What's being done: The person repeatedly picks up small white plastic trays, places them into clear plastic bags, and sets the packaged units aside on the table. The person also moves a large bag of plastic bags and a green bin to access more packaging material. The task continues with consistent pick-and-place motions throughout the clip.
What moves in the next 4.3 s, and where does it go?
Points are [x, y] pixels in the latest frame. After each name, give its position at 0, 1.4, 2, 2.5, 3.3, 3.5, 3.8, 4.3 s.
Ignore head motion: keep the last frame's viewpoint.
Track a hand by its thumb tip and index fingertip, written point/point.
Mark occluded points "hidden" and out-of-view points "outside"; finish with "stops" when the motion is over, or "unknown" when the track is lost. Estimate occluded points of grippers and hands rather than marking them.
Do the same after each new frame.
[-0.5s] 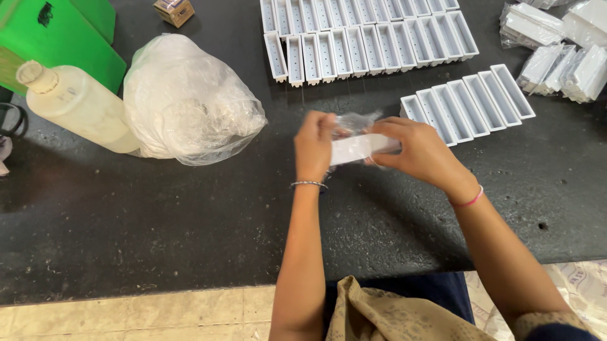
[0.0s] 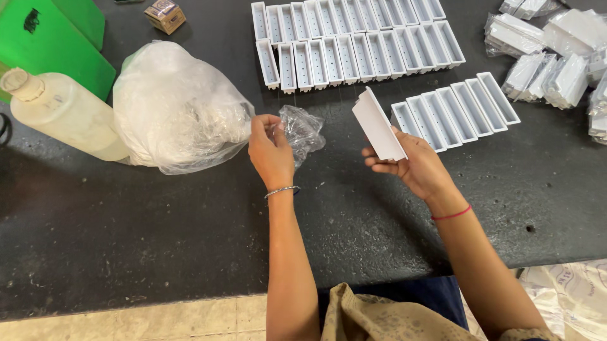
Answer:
white plastic tray: [379, 125] [396, 132] [403, 124] stops
small clear plastic wrapper: [300, 133] [325, 127] hidden hidden hidden hidden hidden hidden
left hand: [279, 124]/[276, 121] [308, 125]/[314, 117] [220, 104]/[197, 93] [198, 77]/[178, 79] [175, 51]/[138, 50] [186, 47]/[145, 38] [201, 65]/[172, 50] [308, 111]/[288, 94]
right hand: [396, 130]/[373, 138] [386, 136]/[390, 126] [368, 154]/[366, 143] [363, 163]/[360, 156] [359, 166]/[356, 161] [361, 167]/[357, 161] stops

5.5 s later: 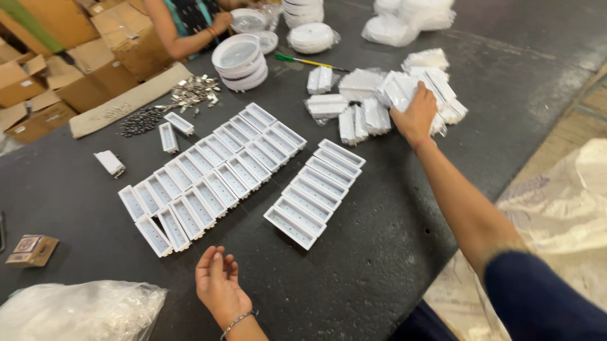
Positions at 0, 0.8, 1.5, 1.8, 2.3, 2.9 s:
white tray in clear wrapper: [402, 93] [238, 239] [251, 237] [252, 235] [255, 244] [249, 261]
left hand: [216, 255]/[213, 249] [261, 238]/[239, 225] [268, 246]/[255, 222] [269, 244]/[255, 220] [268, 256]/[259, 231] [260, 270]/[249, 251]
right hand: [387, 103]/[421, 70] [273, 231]/[264, 207] [273, 232]/[270, 224] [275, 230]/[272, 222] [283, 230]/[278, 226] [277, 254]/[271, 246]

